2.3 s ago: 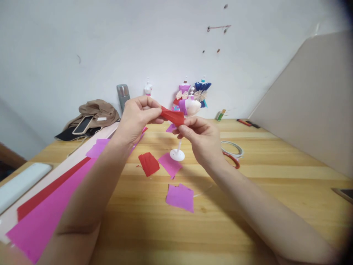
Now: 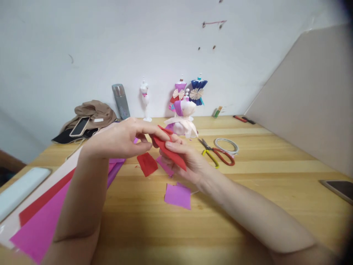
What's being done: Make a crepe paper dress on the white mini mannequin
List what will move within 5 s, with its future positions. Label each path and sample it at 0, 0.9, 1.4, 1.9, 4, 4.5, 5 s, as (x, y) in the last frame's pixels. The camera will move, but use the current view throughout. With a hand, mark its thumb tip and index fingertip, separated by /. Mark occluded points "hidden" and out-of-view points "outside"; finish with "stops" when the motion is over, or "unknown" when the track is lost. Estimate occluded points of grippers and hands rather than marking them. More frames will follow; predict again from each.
twisted red crepe paper piece: (169, 147) (165, 131) (185, 127) (189, 127) (167, 166) (170, 175) (162, 156)
red and yellow handled scissors: (213, 153) (213, 153) (213, 153) (213, 153) (213, 153) (213, 153) (221, 150)
left hand: (155, 146)/(166, 145) (152, 129)/(156, 134) (180, 123)/(179, 130) (183, 119)/(181, 127) (166, 157)/(165, 163) (177, 170)/(175, 178) (218, 167)/(218, 166)
right hand: (161, 144)/(159, 138) (177, 146)/(177, 142) (196, 134)/(199, 140) (199, 131)/(202, 137) (233, 153)/(228, 149) (241, 157)/(236, 158) (237, 153)/(235, 155)

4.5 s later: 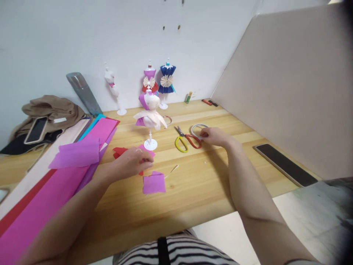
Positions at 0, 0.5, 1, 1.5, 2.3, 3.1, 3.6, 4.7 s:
twisted red crepe paper piece: (140, 172) (129, 156) stops
white tape roll: (199, 132) (199, 130) (222, 112) (192, 115) (201, 112) (185, 144) (171, 149) (160, 146)
red and yellow handled scissors: (185, 139) (187, 137) (181, 140) (176, 144) stops
left hand: (150, 163)/(148, 170) (186, 151)/(187, 149) (182, 155)/(186, 152) (196, 140)/(193, 130) (188, 140)/(189, 146) (170, 155)/(170, 159) (166, 153)/(162, 162) (156, 152)/(151, 160)
right hand: (204, 139)/(201, 140) (202, 136)/(200, 137) (217, 118)/(217, 119) (192, 125)/(191, 120) (197, 121)/(196, 120) (189, 146)/(193, 150) (182, 146)/(182, 150) (163, 149)/(163, 156)

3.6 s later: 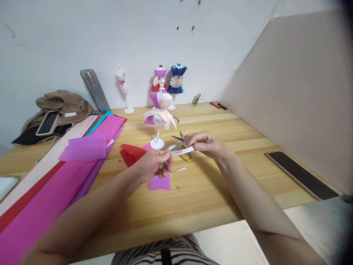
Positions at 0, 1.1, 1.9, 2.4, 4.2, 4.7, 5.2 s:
white tape roll: (180, 149) (169, 144) (171, 144) (172, 146) (173, 134) (174, 135) (184, 142)
red and yellow handled scissors: (184, 145) (184, 145) (184, 145) (184, 145) hidden (217, 149) (220, 170)
left hand: (175, 152)/(170, 161) (164, 151)/(159, 159) (163, 149)/(160, 158) (163, 151)/(159, 161) (158, 139)/(151, 148) (163, 142)/(157, 151) (173, 152)/(167, 162)
right hand: (193, 146)/(191, 150) (172, 148)/(172, 155) (187, 138)/(197, 142) (184, 153)/(181, 153) unknown

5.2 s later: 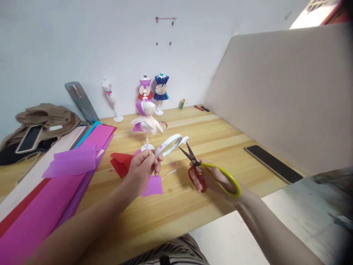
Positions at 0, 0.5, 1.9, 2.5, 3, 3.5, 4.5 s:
white tape roll: (169, 146) (172, 151) (170, 150) (178, 150) (179, 148) (177, 151) (172, 154)
red and yellow handled scissors: (201, 168) (200, 170) hidden (196, 167) (194, 165) (195, 169) (204, 164)
left hand: (159, 156)/(155, 166) (161, 157)/(157, 168) (162, 151)/(165, 158) (175, 151)/(173, 156) (171, 151)/(174, 158) (168, 151)/(172, 158) (167, 150)/(167, 158)
right hand: (212, 167)/(196, 174) (196, 160)/(190, 171) unknown

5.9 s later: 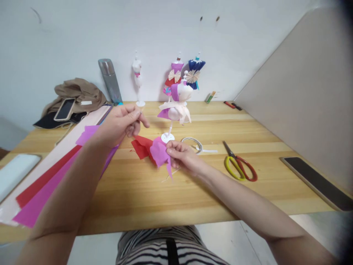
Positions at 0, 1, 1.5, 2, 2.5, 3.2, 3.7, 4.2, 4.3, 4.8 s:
twisted red crepe paper piece: (146, 145) (146, 145) (144, 143) (128, 127) (120, 131) stops
flat red crepe paper piece: (139, 150) (139, 150) (139, 150) (139, 150) (141, 145) (170, 133) (169, 133) (170, 130) (170, 132) (168, 140)
small purple crepe paper square: (159, 152) (120, 163) stops
short cut strip of tape: hidden hidden hidden hidden (143, 117) hidden hidden (151, 117) (152, 117) (161, 126)
left hand: (144, 113)/(141, 121) (116, 118)/(115, 125) (113, 105)/(116, 114) (126, 106)/(122, 115) (139, 119)/(140, 128) (154, 131)/(152, 140) (151, 125)/(148, 134) (150, 119)/(150, 127) (152, 121)/(150, 128) (160, 130)/(157, 137)
right hand: (164, 151)/(167, 153) (160, 154)/(161, 155) (152, 152)/(152, 148) (140, 136)/(139, 137) (148, 145)/(148, 147) (171, 128)/(172, 132) (171, 127)/(170, 134) (174, 131)/(172, 125) (173, 128)/(170, 130) (169, 131)/(170, 137)

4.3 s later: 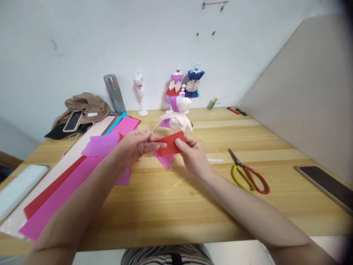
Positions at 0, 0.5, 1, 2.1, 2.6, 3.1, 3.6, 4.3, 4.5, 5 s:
flat red crepe paper piece: (170, 144) (169, 152) (165, 153) (151, 172) stops
short cut strip of tape: (153, 129) (162, 137) (156, 132) (165, 150) (165, 149) hidden hidden hidden hidden hidden
left hand: (153, 132)/(151, 139) (161, 141)/(158, 148) (155, 137)/(156, 145) (160, 151)/(159, 159) (161, 150)/(161, 158) (149, 141)/(151, 127) (154, 145)/(155, 135) (156, 152)/(160, 139) (156, 148)/(162, 130) (163, 146)/(169, 130)
right hand: (174, 139)/(172, 140) (170, 142)/(171, 147) (166, 150)/(168, 155) (163, 152)/(163, 146) (168, 149)/(171, 154) (172, 151)/(177, 159) (155, 161)/(159, 164) (149, 158)/(159, 158) (148, 160)/(162, 157) (166, 162)/(171, 168)

